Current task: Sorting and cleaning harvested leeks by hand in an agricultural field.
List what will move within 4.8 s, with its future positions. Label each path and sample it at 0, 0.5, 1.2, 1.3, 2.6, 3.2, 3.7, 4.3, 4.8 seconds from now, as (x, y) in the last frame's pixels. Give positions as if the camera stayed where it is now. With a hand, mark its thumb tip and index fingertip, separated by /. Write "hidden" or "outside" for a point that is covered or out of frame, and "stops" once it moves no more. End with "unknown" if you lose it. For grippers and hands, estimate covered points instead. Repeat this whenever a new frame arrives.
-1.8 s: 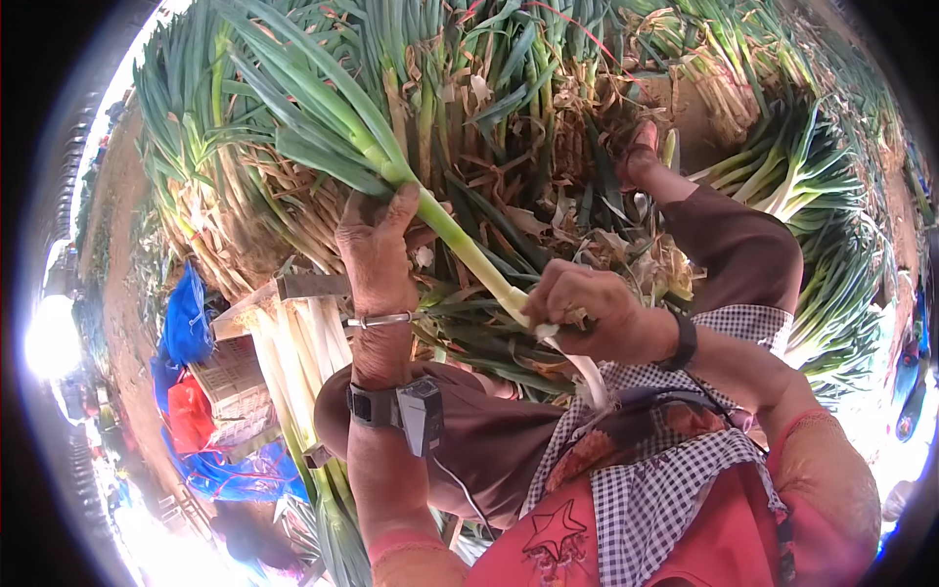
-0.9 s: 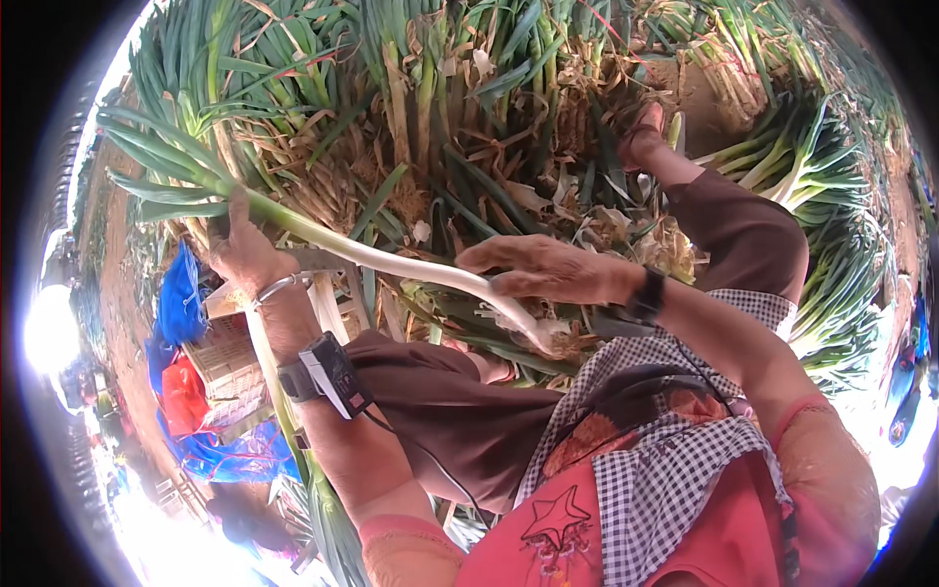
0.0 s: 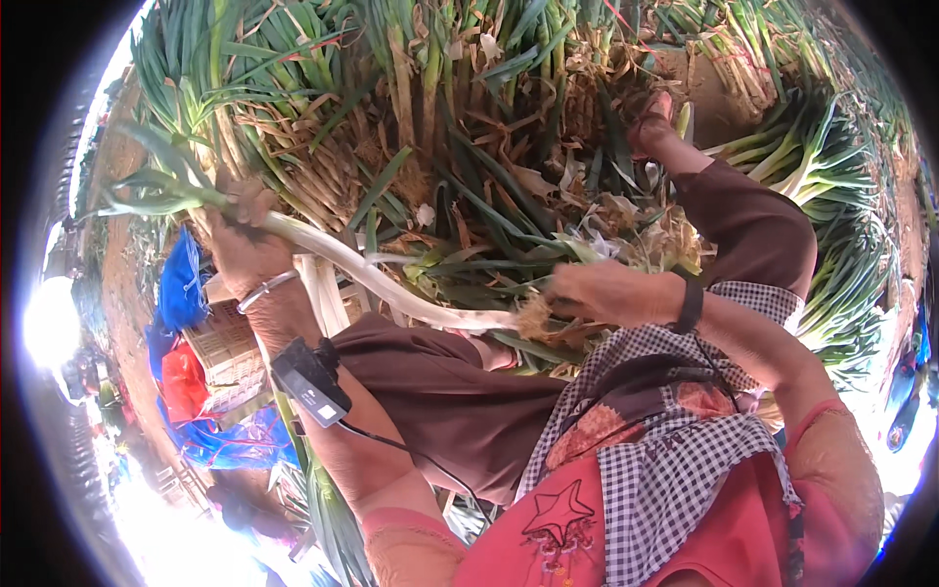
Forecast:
leek with curved white stalk: (282, 227) (300, 215) (275, 228) (276, 225) (282, 251) (278, 246) (259, 251) (328, 203) (311, 192)
left hand: (204, 198)/(224, 174) (219, 175)/(252, 132) (188, 210)/(217, 155) (188, 211)/(219, 153) (164, 238)/(216, 204) (193, 241)/(238, 208) (194, 244)/(220, 208) (218, 190)/(267, 175) (210, 167)/(241, 152)
right hand: (561, 312)/(555, 298) (482, 255)/(474, 261) (487, 309)/(476, 287) (480, 314)/(469, 294) (533, 247)/(527, 258) (500, 270)/(484, 259) (555, 280)/(554, 284) (485, 234)/(482, 202) (601, 148)/(605, 144)

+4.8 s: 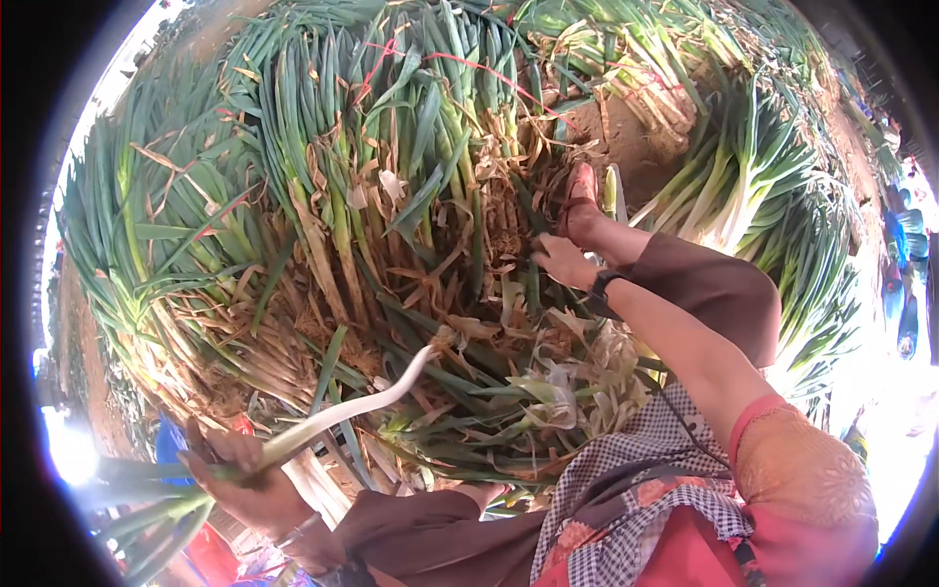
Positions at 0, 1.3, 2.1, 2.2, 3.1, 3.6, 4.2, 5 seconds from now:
leek with curved white stalk: (276, 448) (287, 430) (260, 440) (262, 441) (278, 469) (289, 477) (314, 451) (316, 441)
thick long leek: (491, 169) (458, 171) (405, 273) (394, 275) (345, 443) (360, 447) (354, 425) (360, 417)
left hand: (182, 452)/(199, 426) (221, 399)/(243, 385) (269, 399)/(281, 379) (275, 393)/(281, 369) (265, 435)/(263, 417) (264, 456)/(272, 405) (322, 413)/(307, 396) (331, 395)/(313, 381)
right hand: (537, 258)/(539, 250) (467, 243)/(468, 246) (427, 341)/(437, 325) (423, 351)/(434, 326) (447, 342)/(444, 374) (405, 449)/(387, 441) (436, 373)/(422, 383) (425, 433)/(424, 422)

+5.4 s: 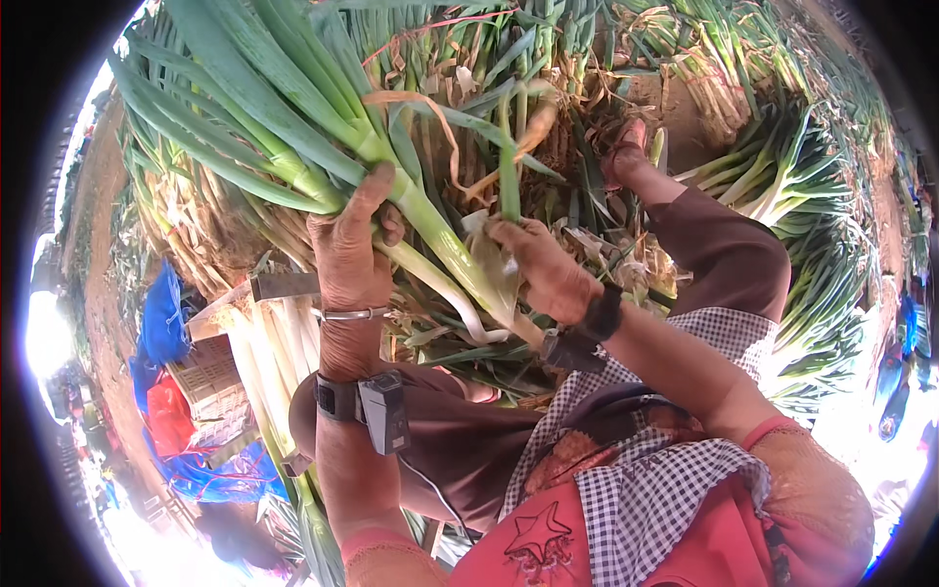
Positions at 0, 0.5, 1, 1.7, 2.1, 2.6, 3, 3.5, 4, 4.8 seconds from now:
leek with curved white stalk: (367, 229) (298, 227) (296, 244) (305, 254) (322, 243) (288, 248) (270, 262) (243, 269) (237, 287) (216, 392)
thick long leek: (414, 203) (316, 187) (302, 199) (318, 214) (345, 208) (290, 208) (273, 223) (252, 244) (239, 267) (186, 361)
left hand: (385, 170)/(368, 162) (266, 158)/(259, 167) (255, 185)/(253, 186) (293, 196)/(269, 192) (318, 183)/(292, 179) (235, 199)/(247, 192) (216, 209)/(217, 209) (196, 227)/(201, 224) (195, 255)/(201, 252) (143, 401)/(137, 360)
right hand: (487, 223)/(477, 231) (597, 301)/(591, 288) (464, 253)/(463, 217) (432, 265)/(431, 216) (462, 223)/(458, 244) (539, 243)/(544, 237) (564, 242)/(563, 217) (529, 320)/(533, 309) (718, 341)/(702, 331) (485, 342)/(485, 326)

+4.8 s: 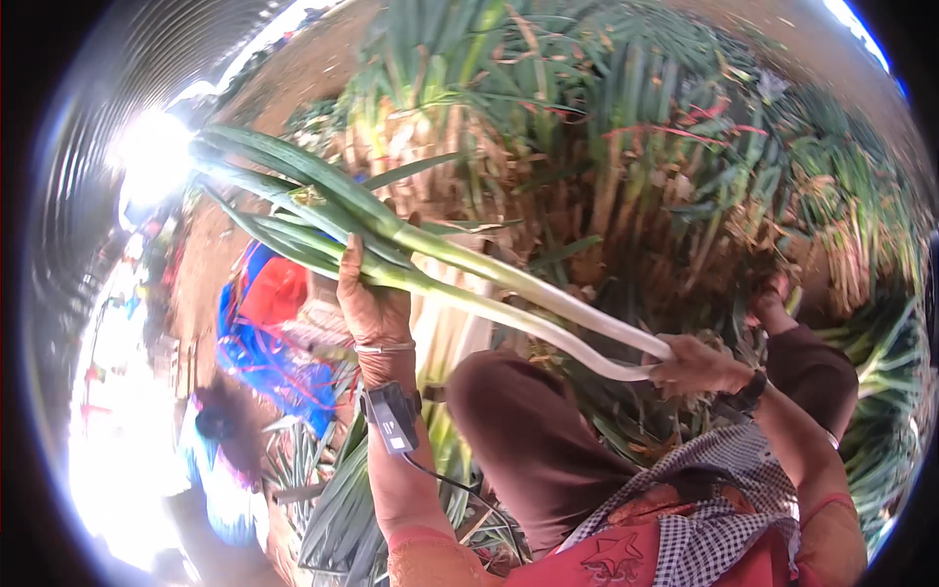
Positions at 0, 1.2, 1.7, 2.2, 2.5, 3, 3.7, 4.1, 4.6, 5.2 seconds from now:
leek with curved white stalk: (425, 286) (403, 368) (403, 368) hidden hidden hidden hidden hidden hidden hidden
thick long leek: (428, 244) (407, 381) (419, 366) hidden hidden hidden hidden hidden hidden hidden
thin leek with sparse leaves: (710, 235) (710, 235) (710, 235) (710, 235) (710, 235) (715, 206) (699, 224) (690, 226) (685, 243) (714, 160)
left hand: (355, 237)/(366, 209) (412, 430)/(382, 392) (439, 415)/(434, 381) (403, 345)/(400, 320) (630, 297)/(621, 285) (692, 285)/(687, 278) (680, 215)/(682, 211) (675, 233)/(670, 220) (673, 230)/(666, 227) (710, 233)/(705, 224)
right hand: (651, 376)/(652, 367) (462, 306)/(446, 301) (480, 317)/(465, 308) (644, 298)/(644, 297) (697, 284)/(697, 287) (681, 240)/(675, 243) (680, 333)/(678, 338) (687, 333)/(675, 344) (703, 341)/(681, 358) (692, 281)/(691, 270)

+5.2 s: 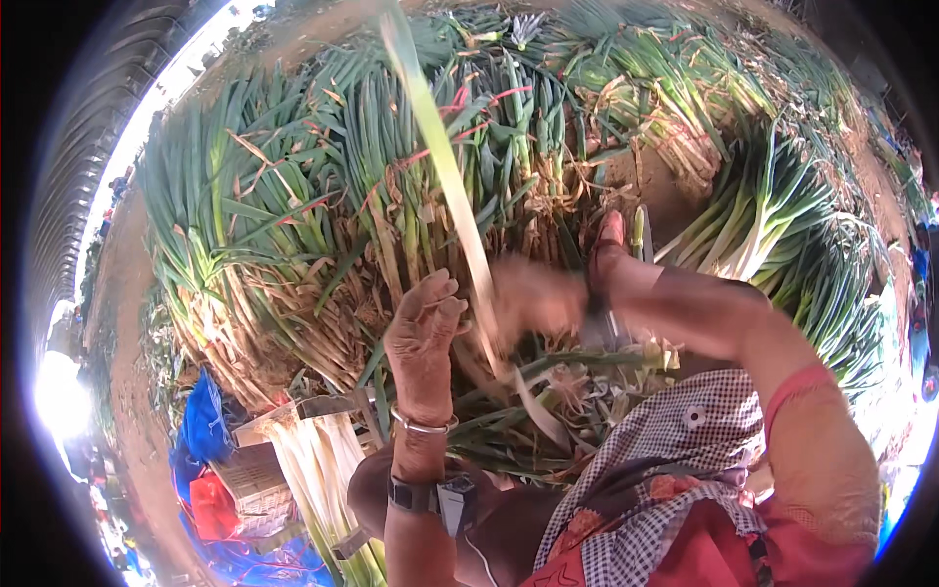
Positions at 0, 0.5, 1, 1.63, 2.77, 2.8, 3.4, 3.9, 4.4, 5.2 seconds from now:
large straight leafy leek: hidden (547, 155) (528, 163) (535, 211) (359, 291) (353, 298) (374, 353) (368, 355) (284, 403) (307, 409)
left hand: (448, 300)/(446, 282) (456, 342)/(466, 341) (443, 349)/(455, 347) (432, 370)/(441, 366) (345, 335)/(365, 306) (303, 333)/(341, 296) (335, 328)/(340, 300) (322, 347)/(366, 293) (207, 413)/(213, 349) (249, 355)/(266, 356)
right hand: (496, 313)/(489, 302) (544, 197)/(551, 196) (518, 230)/(527, 233) (526, 277)/(529, 289) (475, 416)/(476, 413) (478, 421)/(478, 416) (410, 369)/(404, 355) (502, 390)/(505, 382) (587, 382)/(586, 376) (503, 486)/(501, 475)

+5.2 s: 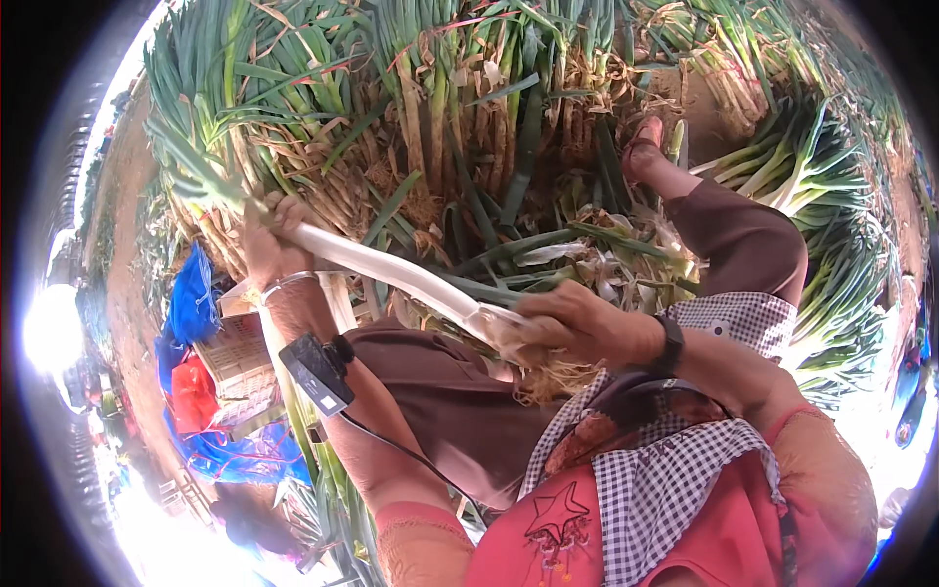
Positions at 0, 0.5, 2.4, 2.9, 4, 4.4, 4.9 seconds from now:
large straight leafy leek: (301, 233) (277, 258) (341, 418) (342, 413) hidden hidden hidden
left hand: (242, 196)/(261, 195) (215, 241)/(214, 250) (360, 464)/(337, 437) (359, 450)/(339, 424) (265, 347)/(272, 334) (507, 179)/(515, 186) (504, 158)/(515, 162)
right hand: (527, 351)/(523, 339) (631, 292)/(618, 260) (328, 293)/(321, 295) (333, 313)/(329, 313) (520, 223)/(517, 218) (572, 152)/(578, 150) (547, 110)/(552, 109)

